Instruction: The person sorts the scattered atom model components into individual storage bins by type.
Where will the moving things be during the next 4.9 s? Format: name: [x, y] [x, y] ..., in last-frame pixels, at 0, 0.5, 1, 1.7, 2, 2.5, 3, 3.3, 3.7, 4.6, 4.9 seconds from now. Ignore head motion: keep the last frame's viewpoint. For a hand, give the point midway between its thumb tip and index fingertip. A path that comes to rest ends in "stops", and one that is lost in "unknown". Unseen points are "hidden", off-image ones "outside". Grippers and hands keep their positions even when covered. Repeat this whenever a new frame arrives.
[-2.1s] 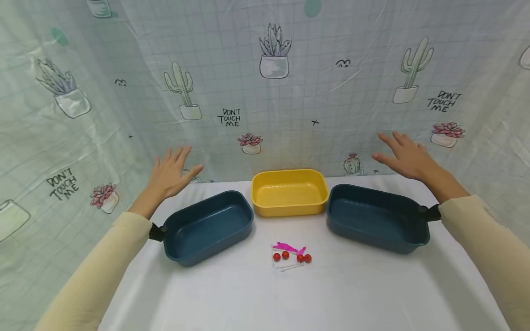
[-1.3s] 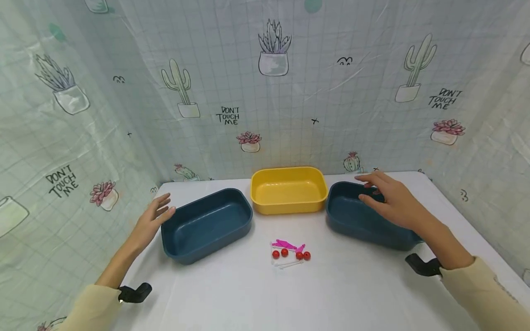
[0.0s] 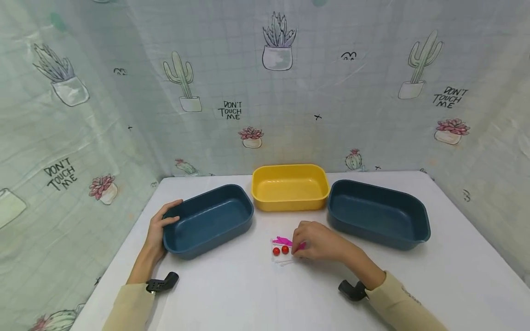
thin white stick: [284, 261] [284, 262] [285, 261] [281, 249] [277, 241] [262, 223] [245, 211] [233, 206] [219, 204] [204, 212] [201, 215]
right hand: [291, 257] [290, 262] [290, 261] [288, 249] [283, 244] [267, 227] [251, 211] [238, 206] [223, 203] [209, 210] [207, 213]

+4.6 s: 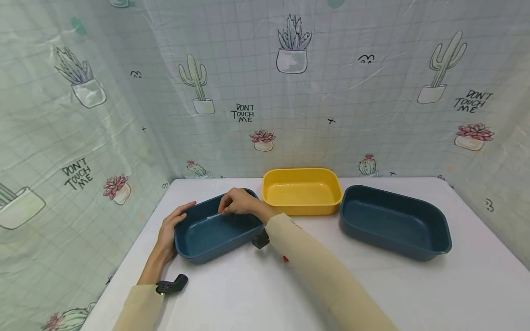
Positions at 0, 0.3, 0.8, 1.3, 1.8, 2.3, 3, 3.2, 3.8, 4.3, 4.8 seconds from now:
right hand: [219, 213] [217, 217] [219, 219] [220, 220] [220, 216] [225, 208] [250, 208] [263, 214] [295, 244] [301, 268] [301, 270]

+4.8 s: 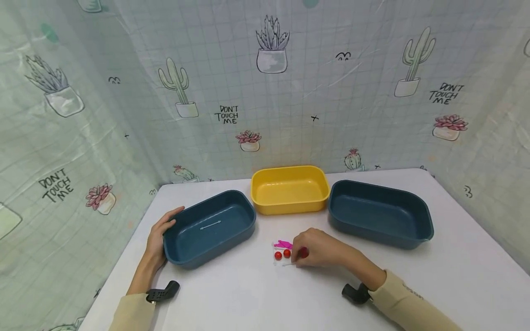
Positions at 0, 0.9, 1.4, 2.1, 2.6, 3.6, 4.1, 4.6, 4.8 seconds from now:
thin white stick: [291, 264] [285, 258] [284, 248] [284, 247] [284, 243] [267, 222] [253, 214] [233, 209] [226, 209]
right hand: [292, 266] [289, 261] [289, 251] [290, 246] [290, 242] [272, 222] [258, 213] [237, 206] [231, 205]

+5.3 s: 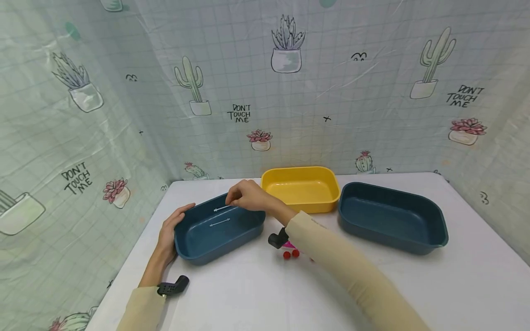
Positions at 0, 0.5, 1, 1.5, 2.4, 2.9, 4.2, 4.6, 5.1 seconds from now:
thin white stick: [223, 208] [218, 218] [219, 225] stops
right hand: [227, 204] [223, 215] [223, 221] [223, 220] [225, 213] [233, 206] [291, 237] [298, 251] [297, 253]

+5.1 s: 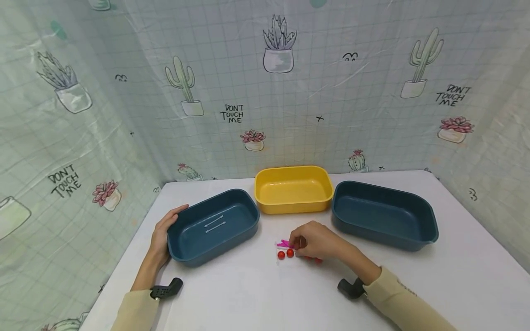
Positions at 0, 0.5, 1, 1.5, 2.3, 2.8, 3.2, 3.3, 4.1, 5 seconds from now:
thin white stick: [287, 247] [286, 247] [288, 244] [287, 238] [290, 232] [287, 231] [278, 222] [276, 221] [261, 213] [238, 210]
right hand: [291, 253] [291, 252] [293, 247] [294, 240] [296, 234] [294, 233] [284, 225] [281, 223] [266, 212] [242, 209]

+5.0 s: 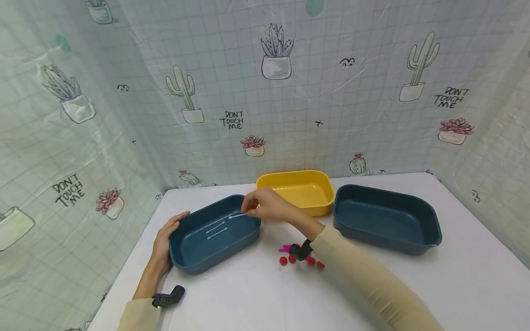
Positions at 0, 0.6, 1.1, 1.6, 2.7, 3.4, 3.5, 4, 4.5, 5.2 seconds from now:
thin white stick: [238, 215] [227, 219] [220, 226] [216, 233] [214, 230] [213, 226] stops
right hand: [243, 214] [230, 217] [224, 222] [221, 230] [218, 229] [218, 226] [218, 225] [219, 219] [234, 216] [267, 227]

